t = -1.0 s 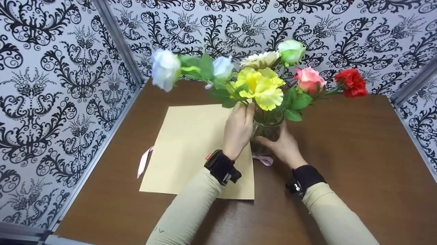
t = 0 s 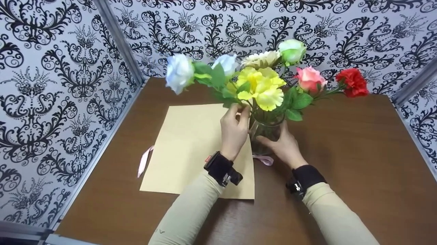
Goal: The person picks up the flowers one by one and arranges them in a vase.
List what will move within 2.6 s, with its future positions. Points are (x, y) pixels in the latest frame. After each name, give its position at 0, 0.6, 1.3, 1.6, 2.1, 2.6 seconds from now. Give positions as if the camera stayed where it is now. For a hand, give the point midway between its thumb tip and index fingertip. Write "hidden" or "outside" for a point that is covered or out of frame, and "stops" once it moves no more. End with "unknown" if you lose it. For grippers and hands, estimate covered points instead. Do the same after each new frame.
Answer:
pale blue rose with leafy stem: (199, 75) (212, 69) (226, 53) (226, 54) (221, 59) (218, 61)

